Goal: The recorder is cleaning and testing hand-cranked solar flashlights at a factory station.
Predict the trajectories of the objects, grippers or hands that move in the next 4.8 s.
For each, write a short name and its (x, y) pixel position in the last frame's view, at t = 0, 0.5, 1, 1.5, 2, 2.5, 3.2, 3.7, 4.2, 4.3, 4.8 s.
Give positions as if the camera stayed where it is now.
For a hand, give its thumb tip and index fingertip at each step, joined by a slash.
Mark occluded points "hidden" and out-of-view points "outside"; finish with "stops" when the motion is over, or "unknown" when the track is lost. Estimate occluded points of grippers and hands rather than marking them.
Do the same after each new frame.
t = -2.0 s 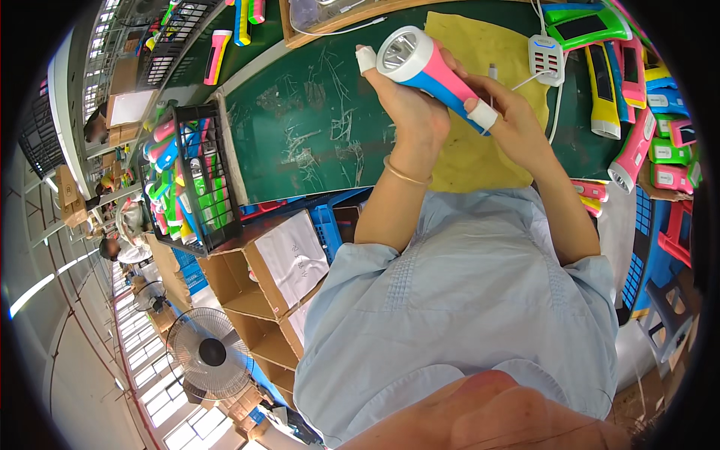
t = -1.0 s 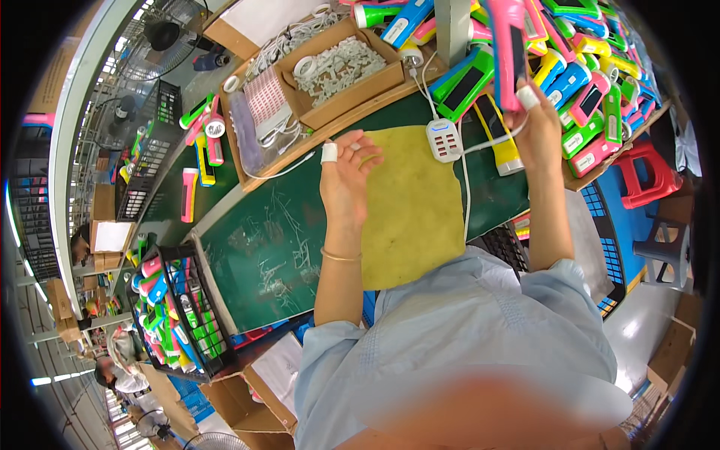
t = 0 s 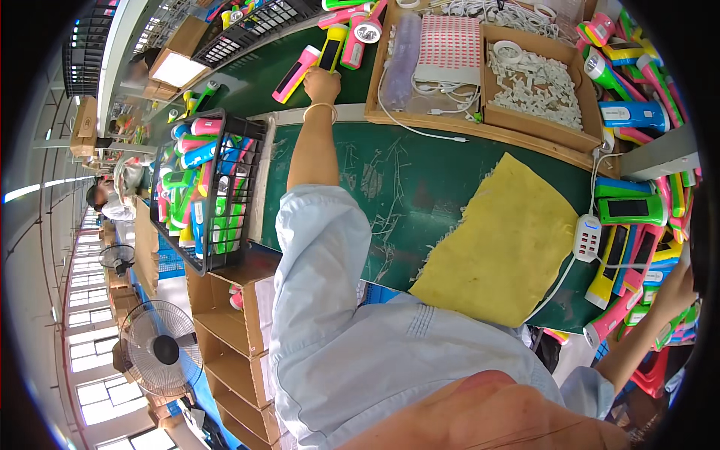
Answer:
blue and yellow flashlight: (331, 52) (538, 306) (492, 266) (495, 260) (499, 220) (500, 228) (471, 279) (478, 262) (477, 266) (476, 268) (470, 256)
white USB charging cable: (613, 227) (533, 265) (553, 276) (553, 278) (551, 274) (544, 258) (534, 298) (543, 272) (547, 281) (551, 282) (550, 274)
white multi-port USB charger: (591, 227) (576, 243) (576, 232) stops
left hand: (338, 73)/(312, 68) (473, 273)/(502, 289) (493, 233)/(507, 237) (513, 237)/(523, 222) (510, 209)/(498, 182) (505, 199)/(512, 195) (440, 235)/(494, 225) (469, 270)/(500, 232) (490, 267)/(484, 220) (488, 279)/(479, 211) (485, 270)/(469, 224)

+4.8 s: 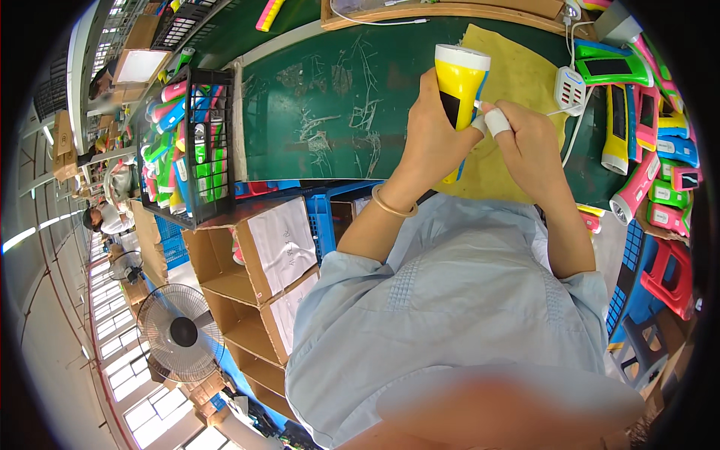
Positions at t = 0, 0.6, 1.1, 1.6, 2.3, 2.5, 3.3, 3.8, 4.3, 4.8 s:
blue and yellow flashlight: (458, 108) (160, 125) (149, 123) stops
pink and yellow flashlight: (270, 12) (270, 12) (270, 12) outside (478, 120) (473, 94) (482, 96) (469, 58) (492, 101) (466, 84)
white USB charging cable: (554, 112) (532, 135) (553, 127) (548, 121) (547, 132) (556, 133) (555, 137) (544, 119) (548, 114) (543, 112)
left hand: (481, 127)/(447, 79) (150, 128)/(158, 119) (275, 24)/(244, 19) (281, 5)/(308, 5) (484, 101)/(490, 94) (482, 72)/(487, 69) (481, 55)/(504, 64) (490, 49)/(432, 10) (488, 63)/(502, 63) (412, 36)/(469, 38)
right hand: (492, 119)/(497, 126) (552, 114)/(539, 122) (518, 140)/(501, 109) (489, 106)/(475, 99) (491, 157)/(506, 120) (508, 155)/(503, 142) (507, 155)/(501, 143) (542, 139)/(531, 130) (526, 126)/(524, 114) (483, 193)/(490, 170)

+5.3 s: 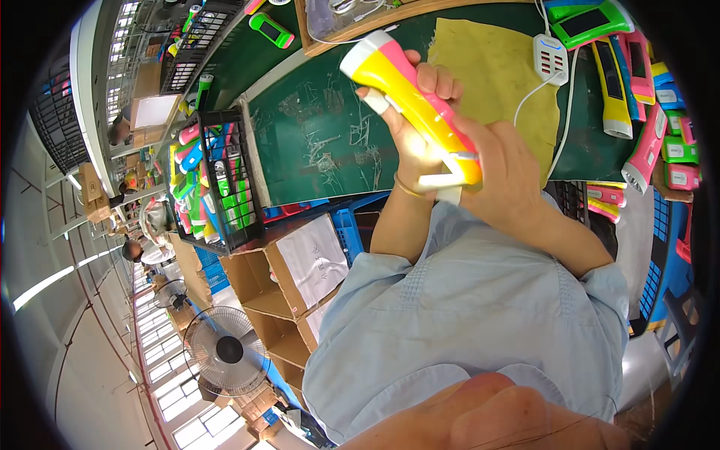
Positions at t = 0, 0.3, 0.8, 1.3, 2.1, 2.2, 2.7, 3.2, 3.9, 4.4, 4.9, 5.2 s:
pink and yellow flashlight: (416, 108) (432, 101) (455, 112) (458, 121) (480, 165) (484, 166) (452, 117) (449, 102) hidden hidden hidden hidden
pink and green flashlight: (271, 29) (271, 29) (271, 29) (271, 29) (271, 29) (271, 29) (271, 29) (271, 29) (271, 29) (271, 29) (265, 32) (291, 23)
white USB charging cable: (526, 99) (532, 92) (530, 94) (536, 87) (478, 68) (480, 76) (535, 85) (533, 89) (605, 91) hidden (624, 64) (487, 96)
white multi-port USB charger: (550, 60) (550, 60) (550, 60) (550, 60) (550, 60) (550, 60) (550, 60) (550, 60) (551, 61) (592, 50) (573, 64) (564, 59)
left hand: (357, 92)/(413, 54) (396, 78)/(430, 56) (475, 105)/(450, 76) (488, 129)/(459, 93) (504, 170)/(515, 156) (509, 174)/(513, 160) (459, 93)/(462, 82) (378, 66)/(450, 73) (398, 46)/(435, 48) (372, 40)/(379, 37) (287, 28)/(273, 40) (430, 67)/(405, 38)
right hand: (451, 174)/(459, 138) (487, 129)/(486, 115) (507, 121)/(500, 130) (494, 120)/(493, 120) (500, 94)/(489, 97) (496, 98)/(493, 103) (480, 113)/(470, 95) (464, 113)/(450, 107) unknown

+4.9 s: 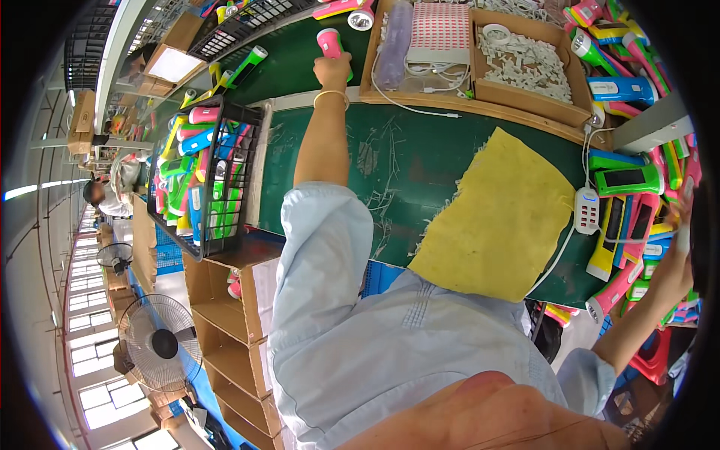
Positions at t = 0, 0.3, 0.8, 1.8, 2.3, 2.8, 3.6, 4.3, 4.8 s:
pink and green flashlight: (334, 54) (478, 133) (479, 231) (483, 179) (492, 218) (464, 205) (465, 212) (462, 206) (245, 166)
white USB charging cable: (630, 241) (512, 226) (544, 249) (546, 234) (557, 234) (539, 257) (551, 245) (549, 240) (555, 203)
left hand: (347, 54)/(327, 58) (475, 175)/(465, 136) (489, 223)/(492, 199) (505, 177)/(464, 126) (503, 187)/(511, 189) (433, 164)/(493, 168) (488, 215)/(476, 185) (479, 228)/(461, 185) (220, 167)/(225, 163)
right hand: (677, 241)/(673, 207) (516, 195)/(513, 176) (487, 257)/(484, 237) (536, 247)/(530, 233) (522, 242)/(518, 230) (468, 311)/(465, 307) (505, 244)/(492, 245) (493, 226)/(487, 225) (549, 206)/(535, 203)

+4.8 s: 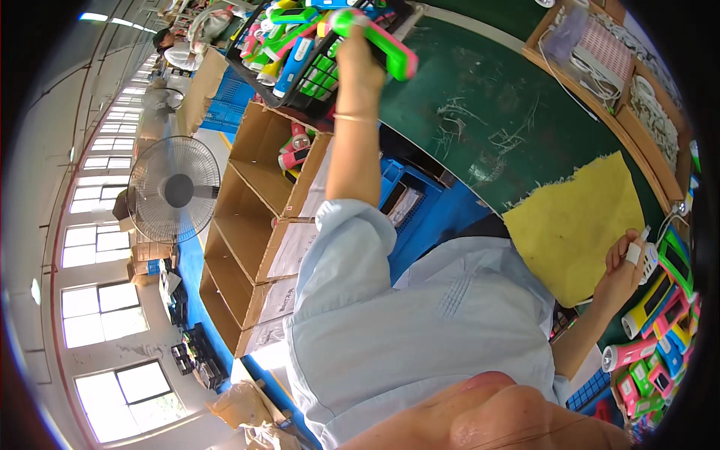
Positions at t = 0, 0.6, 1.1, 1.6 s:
pink and green flashlight: (377, 43) (289, 21) stops
pink and yellow flashlight: outside outside outside (589, 66)
white USB charging cable: (641, 238) (617, 279) (610, 278) (596, 244)
left hand: (365, 22)/(370, 23) (448, 2)/outside (533, 7)/outside (544, 41)/(559, 18)
right hand: (636, 238)/(627, 228) (601, 250)/(619, 227) (582, 252)/(578, 234) (617, 240)/(588, 218)

